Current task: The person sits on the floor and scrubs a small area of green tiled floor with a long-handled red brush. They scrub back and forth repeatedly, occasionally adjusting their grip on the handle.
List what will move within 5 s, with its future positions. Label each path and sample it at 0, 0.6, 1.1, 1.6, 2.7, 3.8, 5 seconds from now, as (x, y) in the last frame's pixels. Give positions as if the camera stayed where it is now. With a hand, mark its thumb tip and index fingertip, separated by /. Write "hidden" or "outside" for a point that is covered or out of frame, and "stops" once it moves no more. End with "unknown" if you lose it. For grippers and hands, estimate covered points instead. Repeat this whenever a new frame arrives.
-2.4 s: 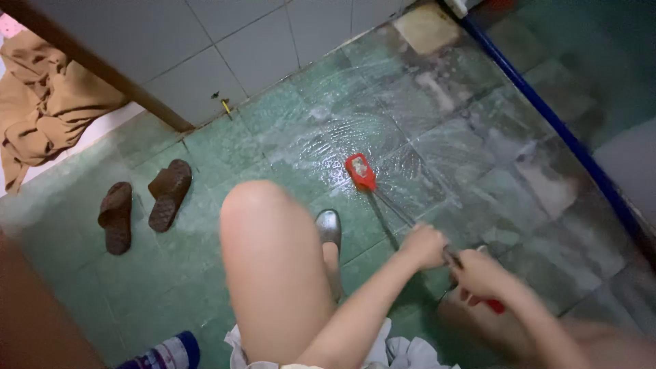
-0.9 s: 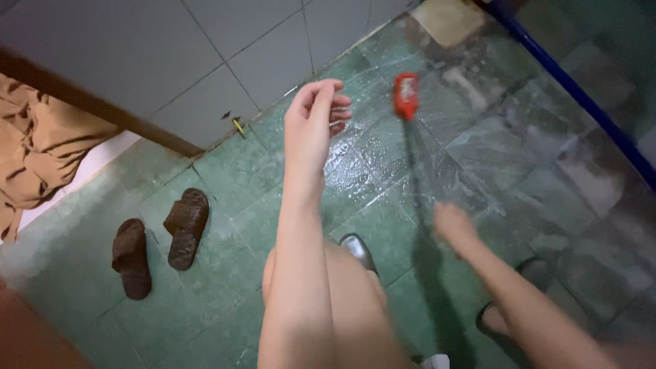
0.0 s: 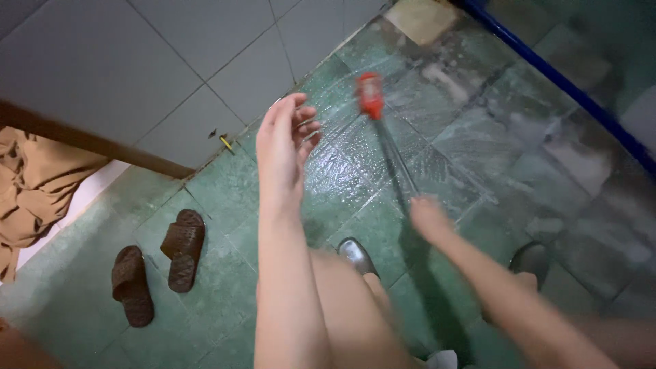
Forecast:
long-handled red scrub brush: (397, 159) (391, 167) (401, 166) (415, 170) (373, 211) (378, 214) (352, 229)
left hand: (291, 100)/(303, 98) (287, 103)/(299, 101) (306, 103)/(307, 105) (306, 103)/(311, 110) (321, 111)/(321, 121) (324, 117)/(317, 120) (320, 116)/(313, 120)
right hand: (411, 204)/(416, 212) (408, 210)/(413, 219) (409, 211)/(406, 228) (423, 208)/(424, 219) (412, 255)/(420, 260) (432, 254)/(440, 261) (393, 275)/(400, 280)

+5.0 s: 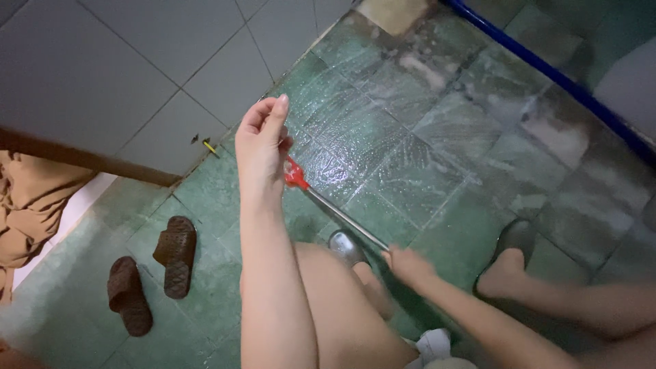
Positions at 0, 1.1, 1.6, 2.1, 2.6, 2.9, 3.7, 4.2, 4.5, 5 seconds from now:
long-handled red scrub brush: (341, 214) (373, 152) (379, 153) (380, 141) (349, 128) (335, 158) (407, 142) (428, 154) (434, 169) (429, 191)
left hand: (287, 98)/(282, 103) (233, 100)/(246, 91) (219, 101)/(241, 96) (236, 107)/(247, 104) (209, 113)/(216, 113) (212, 109)/(221, 109) (233, 101)/(241, 102) (237, 104)/(247, 111) (288, 97)/(285, 102) (349, 72)/(348, 80)
right hand: (384, 255)/(392, 260) (392, 197)/(396, 214) (398, 202)/(396, 216) (413, 177)/(421, 189) (378, 162)/(387, 176) (379, 182)/(389, 189) (437, 187)/(441, 195) (451, 196)/(455, 209) (479, 212)/(483, 227) (472, 243)/(473, 250)

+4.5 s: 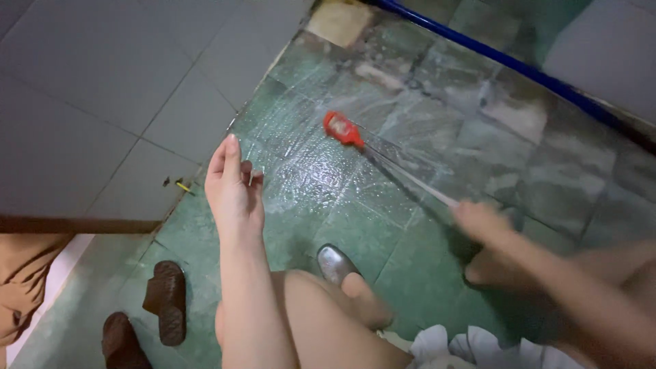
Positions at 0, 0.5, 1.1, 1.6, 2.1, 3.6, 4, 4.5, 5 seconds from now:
long-handled red scrub brush: (404, 173) (404, 195) (440, 198) (410, 204) (418, 199) (418, 197) (448, 179) (458, 175) (427, 178)
left hand: (234, 139)/(235, 142) (286, 105)/(290, 112) (374, 71)/(374, 87) (367, 81)/(380, 86) (347, 87)/(360, 89) (350, 92)/(333, 84) (360, 91)/(355, 81) (359, 93)/(362, 92) (359, 100)/(361, 94)
right hand: (454, 208)/(462, 222) (453, 240)/(457, 246) (491, 249)/(497, 256) (459, 252)/(463, 262) (451, 247)/(455, 260) (454, 248)/(461, 260) (465, 228)/(470, 250) (471, 220)/(472, 244) (445, 222)/(445, 243)

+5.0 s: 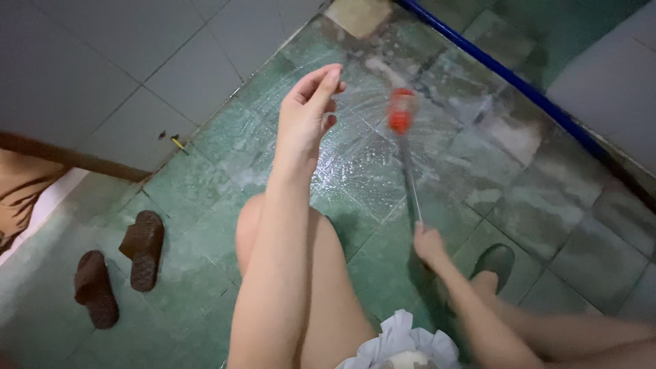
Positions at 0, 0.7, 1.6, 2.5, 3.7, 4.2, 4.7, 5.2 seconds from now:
long-handled red scrub brush: (410, 177) (399, 194) (419, 184) (391, 210) (407, 214) (411, 219) (431, 222) (427, 231)
left hand: (336, 73)/(341, 69) (342, 72)/(346, 72) (331, 68)/(331, 70) (331, 66)/(329, 68) (343, 71)/(340, 75) (345, 72)/(343, 77) (341, 75)/(339, 78) (350, 77)/(345, 80)
right hand: (419, 222)/(416, 243) (418, 244)/(423, 258) (426, 233)/(424, 247) (435, 257)/(441, 270) (445, 262)/(452, 275) (445, 283)/(457, 282) (483, 265)/(486, 279) (459, 284)/(456, 299)

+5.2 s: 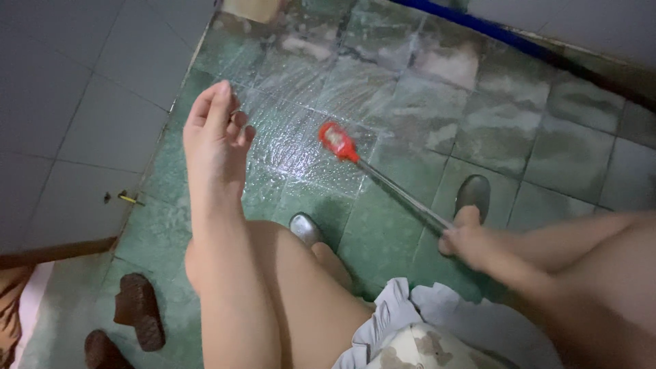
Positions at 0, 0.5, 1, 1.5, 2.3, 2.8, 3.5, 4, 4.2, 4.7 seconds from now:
long-handled red scrub brush: (400, 191) (403, 196) (403, 190) (375, 179) (403, 141) (389, 140) (368, 122) (386, 141) (322, 126) (387, 132)
left hand: (228, 85)/(228, 88) (237, 84)/(237, 91) (241, 81)/(246, 87) (231, 82)/(240, 87) (219, 86)/(232, 86) (330, 101)/(323, 100) (366, 151)/(362, 166) (352, 180)/(349, 185) (333, 182)/(322, 174) (365, 191)/(362, 180)
right hand: (445, 229)/(448, 244) (468, 227)/(472, 237) (451, 237)/(461, 231) (418, 211)/(434, 225) (417, 187)/(423, 200) (389, 190)/(392, 194) (466, 111)/(460, 102) (501, 110)/(492, 105) (507, 113)/(495, 108) (489, 119)/(479, 109)

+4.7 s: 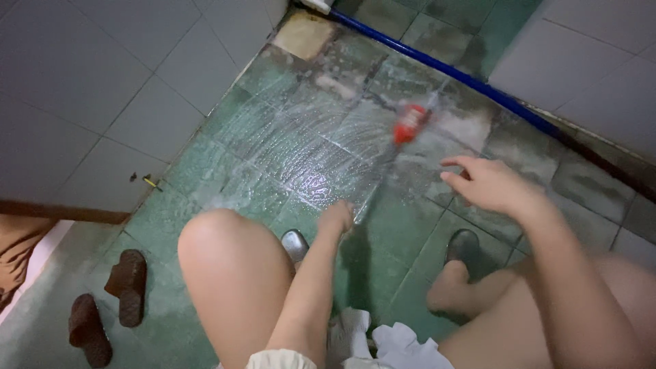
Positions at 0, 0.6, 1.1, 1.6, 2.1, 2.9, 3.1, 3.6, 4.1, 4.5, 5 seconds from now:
long-handled red scrub brush: (376, 172) (442, 193) (348, 154) (389, 170) (365, 176) (389, 204) (395, 200) (384, 183) (346, 162) (396, 189) (399, 192)
left hand: (344, 221)/(346, 211) (396, 225)/(398, 222) (351, 208)/(348, 202) (361, 211)/(356, 208) (355, 227)/(358, 226) (370, 249)/(362, 256) (351, 238)/(349, 227) (357, 239)/(358, 233) (336, 210)/(336, 209) (378, 230)/(371, 233) (378, 231)/(370, 236)
right hand: (444, 177)/(442, 167) (475, 172)/(469, 164) (506, 176)/(498, 169) (505, 173)/(494, 167) (479, 175)/(472, 168) (496, 184)/(484, 180) (496, 186)/(483, 177) (488, 192)/(478, 178) (482, 191)/(474, 184) (467, 184)/(460, 175) (466, 183)/(459, 175)

